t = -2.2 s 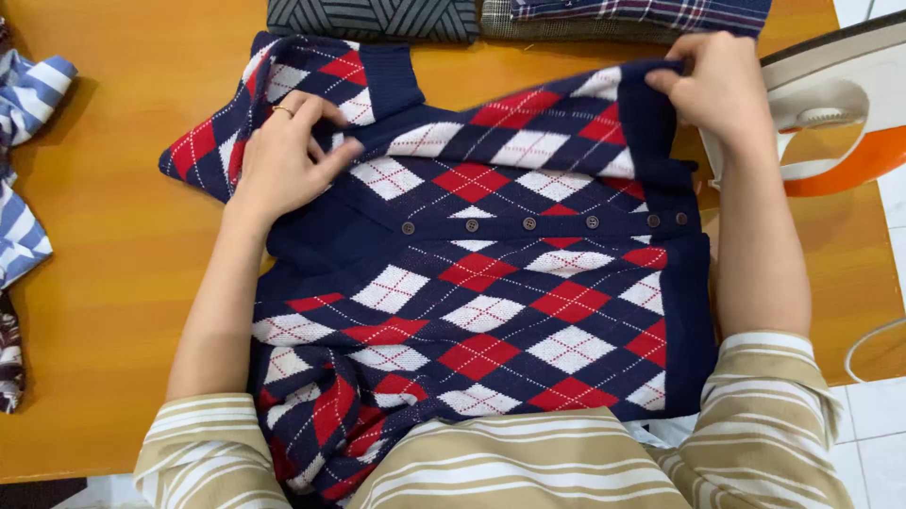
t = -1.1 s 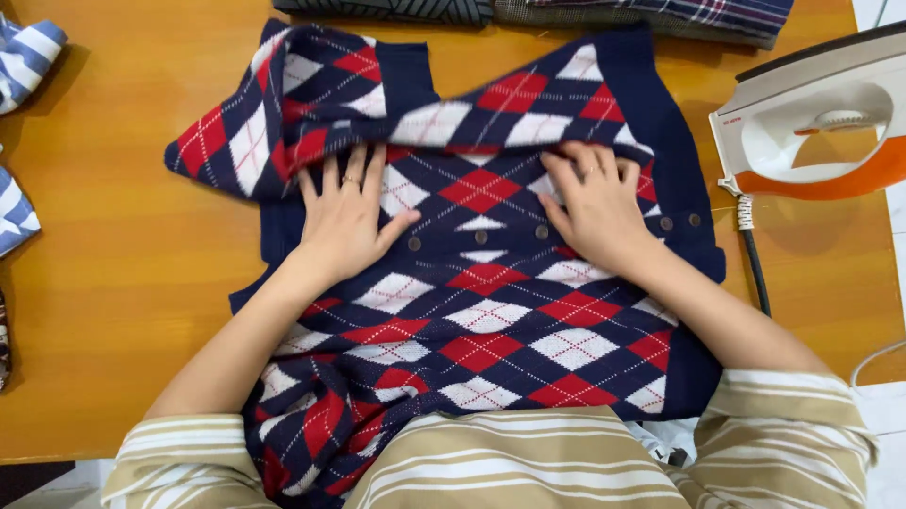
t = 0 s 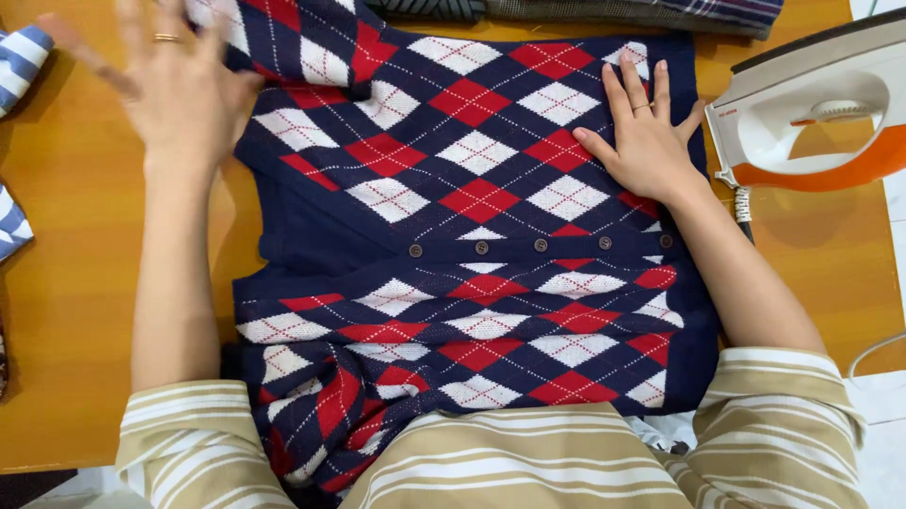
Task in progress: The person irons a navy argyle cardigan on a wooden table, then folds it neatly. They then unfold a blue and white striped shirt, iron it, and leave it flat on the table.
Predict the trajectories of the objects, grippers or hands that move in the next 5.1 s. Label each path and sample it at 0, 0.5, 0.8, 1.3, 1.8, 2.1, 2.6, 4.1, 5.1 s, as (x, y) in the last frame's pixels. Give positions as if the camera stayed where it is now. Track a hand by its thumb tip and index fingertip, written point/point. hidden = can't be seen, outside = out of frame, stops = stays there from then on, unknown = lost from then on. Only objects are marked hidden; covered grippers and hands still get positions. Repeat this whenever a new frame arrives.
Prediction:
white and orange iron: (814, 116) (814, 116) (814, 116) (826, 105) (565, 122) (517, 142) (570, 167) (577, 132) (522, 151)
left hand: (261, 80)/(227, 11) (391, 185)/(360, 105) (350, 192)/(285, 125) (383, 153)/(336, 81) (366, 146)/(361, 90) (345, 135)/(353, 89) (345, 133)/(332, 81) (338, 131)/(326, 84) (340, 134)/(327, 89)
right hand: (577, 129)/(605, 66) (549, 172)/(556, 102) (653, 139)/(669, 112) (819, 137)/outside (582, 112)/(577, 49) (474, 149)/(474, 97) (546, 169)/(509, 130) (545, 101)/(564, 90) (494, 139)/(461, 92)

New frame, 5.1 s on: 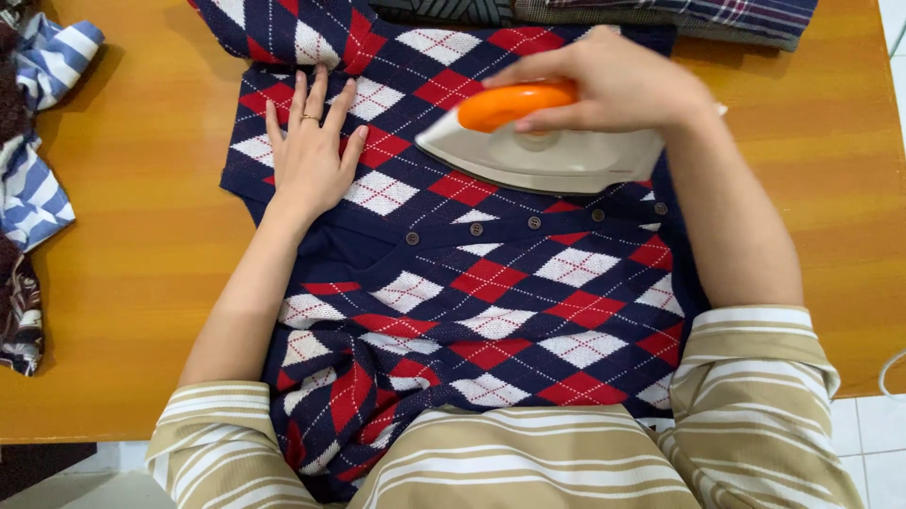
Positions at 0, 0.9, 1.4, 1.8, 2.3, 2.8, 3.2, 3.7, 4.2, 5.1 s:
white and orange iron: (545, 141) (559, 121) (625, 135) (536, 138) (519, 134) (596, 113) (653, 128) (529, 136) (617, 114) (892, 63)
left hand: (364, 125)/(353, 81) (355, 123)/(354, 80) (358, 126)/(365, 106) (335, 142)/(360, 96) (343, 133)/(360, 102) (343, 135)/(361, 100) (344, 132)/(360, 101) (333, 139)/(357, 99) (334, 137)/(356, 99) (332, 126)/(353, 94)
right hand: (517, 131)/(485, 84) (535, 98)/(516, 58) (620, 117)/(595, 73) (512, 132)/(475, 91) (488, 124)/(459, 81) (569, 86)/(552, 47) (639, 111)/(624, 60) (497, 122)/(465, 84) (588, 93)/(570, 60) outside

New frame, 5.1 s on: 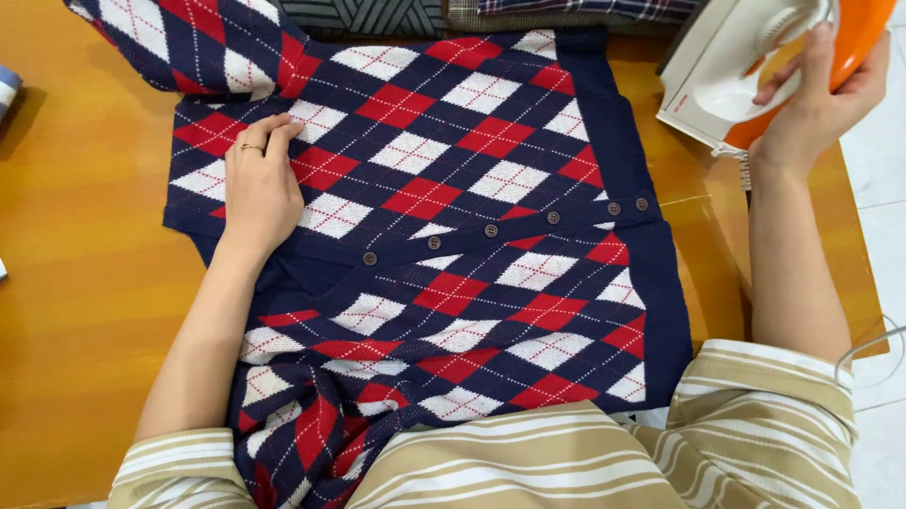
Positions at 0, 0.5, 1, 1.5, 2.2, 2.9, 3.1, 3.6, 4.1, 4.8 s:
navy argyle cardigan: (433, 238) (433, 238) (433, 238) (435, 245) (433, 253) (445, 312) (447, 312) (432, 175) (426, 201) (438, 230)
white and orange iron: (772, 68) (765, 101) (723, 123) stops
left hand: (279, 161)/(297, 127) (286, 164)/(302, 129) (285, 165)/(300, 135) (259, 150)/(171, 104) (221, 128)/(215, 128) (337, 330)/(326, 233) (330, 335)/(330, 231) (270, 123)/(261, 63) (250, 231)/(246, 159) (304, 277)/(293, 206)
right hand: (823, 21)/(823, 30) (802, 120)/(844, 97) (782, 145)/(887, 172) (566, 90)/(565, 60) (573, 107)/(577, 98) (590, 265)/(563, 176) (591, 282)/(580, 211) (603, 110)/(608, 59) (601, 180)/(583, 159) (602, 249)/(580, 220)

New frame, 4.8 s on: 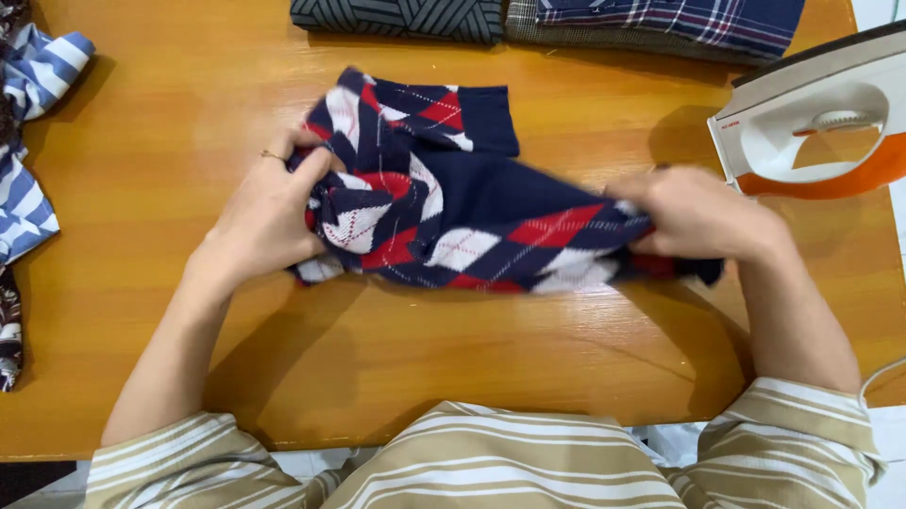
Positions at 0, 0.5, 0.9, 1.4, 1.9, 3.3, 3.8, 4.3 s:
navy argyle cardigan: (474, 212) (461, 131) (455, 129) (458, 129) (453, 159) (451, 140) stops
left hand: (340, 246)/(337, 174) (298, 189)/(300, 157) (198, 186)/(265, 152) (326, 196)/(315, 186) (304, 204)/(262, 123) (259, 156)/(247, 145) (264, 150)/(248, 141) (273, 159)/(264, 150)
right hand: (639, 246)/(619, 216) (653, 194)/(616, 168) (654, 248)/(662, 213) (702, 157)/(724, 126) (668, 176)/(662, 166) (671, 179)/(690, 87) (673, 203)/(668, 160) (680, 189)/(681, 157)

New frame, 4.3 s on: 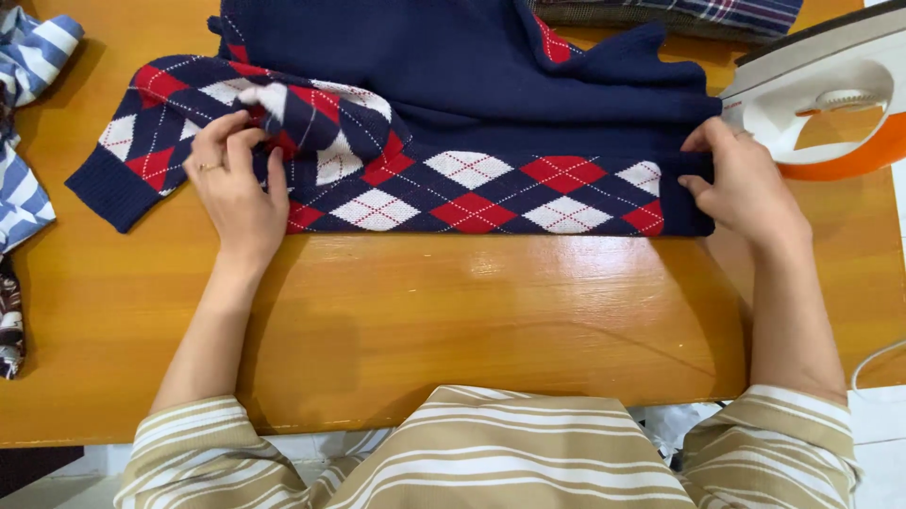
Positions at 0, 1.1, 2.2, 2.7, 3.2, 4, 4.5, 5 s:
left hand: (270, 148)/(261, 139) (175, 130)/(160, 100) (297, 144)/(244, 81) (330, 164)/(315, 121) (302, 139)/(287, 128) (286, 146)/(289, 140) (283, 179)/(305, 160) (333, 117)/(332, 112)
right hand: (687, 182)/(690, 148) (602, 193)/(596, 177) (585, 126)/(588, 81) unknown

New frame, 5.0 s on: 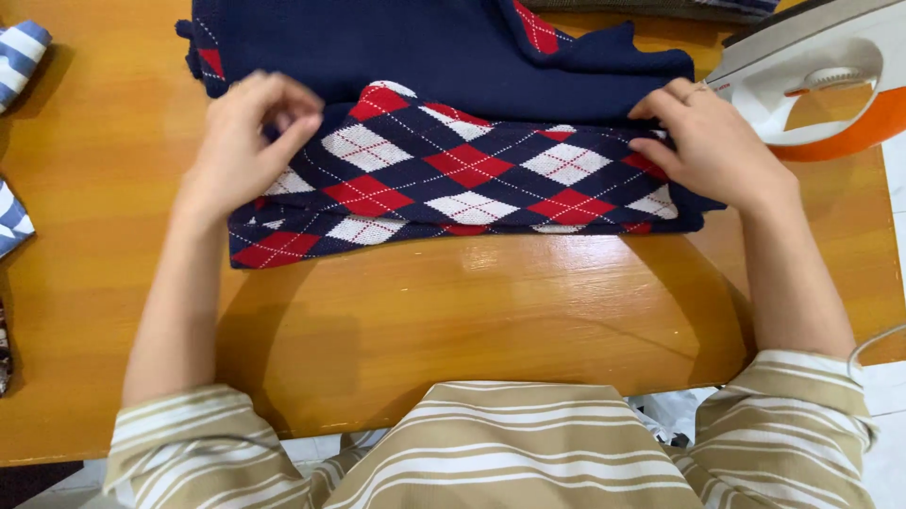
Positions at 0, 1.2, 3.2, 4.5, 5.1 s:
navy argyle cardigan: (453, 130) (449, 124) (455, 161) (429, 172) (432, 175)
left hand: (316, 118)/(315, 113) (386, 193)/(336, 96) unknown
right hand: (635, 144)/(636, 116) (546, 218)/(533, 147) (625, 74)/(649, 27) (581, 22)/(581, 1) (600, 27)/(593, 8)

